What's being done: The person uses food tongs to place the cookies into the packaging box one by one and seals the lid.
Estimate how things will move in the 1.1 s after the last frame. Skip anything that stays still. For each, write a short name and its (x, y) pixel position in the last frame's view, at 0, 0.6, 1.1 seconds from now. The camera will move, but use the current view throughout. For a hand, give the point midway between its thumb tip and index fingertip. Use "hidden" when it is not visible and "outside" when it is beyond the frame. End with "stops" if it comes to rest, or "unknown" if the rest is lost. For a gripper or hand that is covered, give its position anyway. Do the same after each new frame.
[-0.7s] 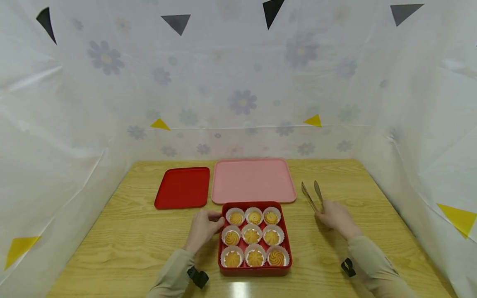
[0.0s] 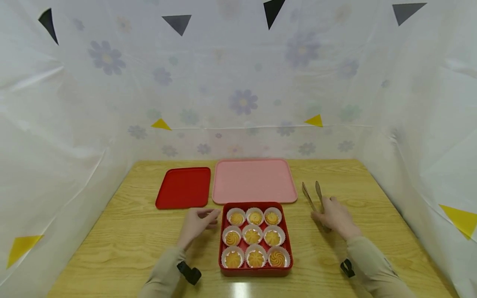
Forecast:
left hand: (220, 211) (163, 195) unknown
right hand: (320, 212) (299, 201) unknown

